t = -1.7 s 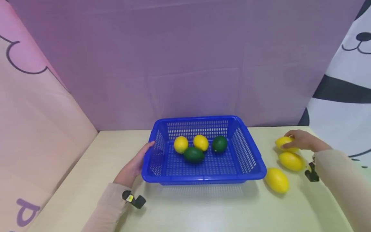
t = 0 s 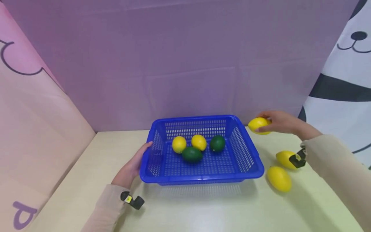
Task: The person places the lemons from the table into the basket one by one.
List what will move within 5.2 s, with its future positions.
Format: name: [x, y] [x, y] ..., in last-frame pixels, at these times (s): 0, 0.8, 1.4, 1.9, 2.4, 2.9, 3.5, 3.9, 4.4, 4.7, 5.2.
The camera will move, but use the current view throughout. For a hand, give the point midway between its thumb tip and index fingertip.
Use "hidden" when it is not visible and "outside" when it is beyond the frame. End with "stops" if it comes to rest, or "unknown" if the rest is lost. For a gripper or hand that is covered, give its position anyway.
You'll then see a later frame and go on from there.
large yellow lemon: [260, 126] [239, 132] [219, 138] [210, 143] [210, 151] [210, 155] [212, 161] [212, 161] [215, 168] stops
right hand: [256, 126] [235, 133] [216, 139] [206, 144] [206, 151] [206, 156] [210, 162] [209, 162] [210, 155] [212, 146] [229, 136]

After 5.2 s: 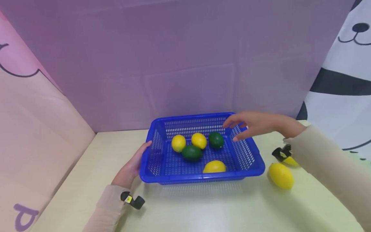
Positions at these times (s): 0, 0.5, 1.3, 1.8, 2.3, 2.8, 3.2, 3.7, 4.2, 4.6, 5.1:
large yellow lemon: [281, 176] [281, 176] [281, 176] [275, 171] [274, 170] [273, 168] [268, 159] [267, 148] [265, 142] [254, 136] [243, 135]
right hand: [229, 134] [259, 141] [274, 168] [276, 172] [275, 172] [275, 171] [273, 161] [271, 149] [266, 142] [257, 137] [243, 133]

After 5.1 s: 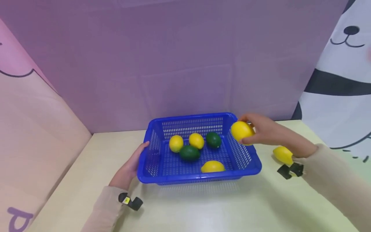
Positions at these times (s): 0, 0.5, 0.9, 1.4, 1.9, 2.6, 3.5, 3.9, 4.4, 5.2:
large yellow lemon: [243, 133] [230, 129] [219, 127] [211, 130] [209, 139] [208, 146] [210, 151] [212, 153] stops
right hand: [240, 133] [227, 130] [217, 128] [209, 129] [205, 138] [204, 146] [206, 152] [206, 153] [206, 152] [208, 149]

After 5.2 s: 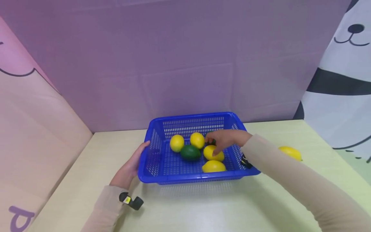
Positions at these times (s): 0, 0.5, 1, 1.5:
right hand: [209, 149] [210, 142] [217, 130] [225, 125]

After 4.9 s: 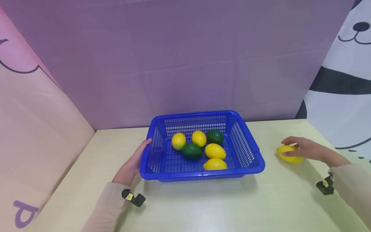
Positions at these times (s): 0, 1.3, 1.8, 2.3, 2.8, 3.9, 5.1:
large yellow lemon: [290, 154] [288, 154] [287, 150] [282, 144] [279, 139] [257, 124] [226, 121]
right hand: [282, 149] [282, 153] [280, 149] [275, 144] [272, 139] [251, 126] [221, 124]

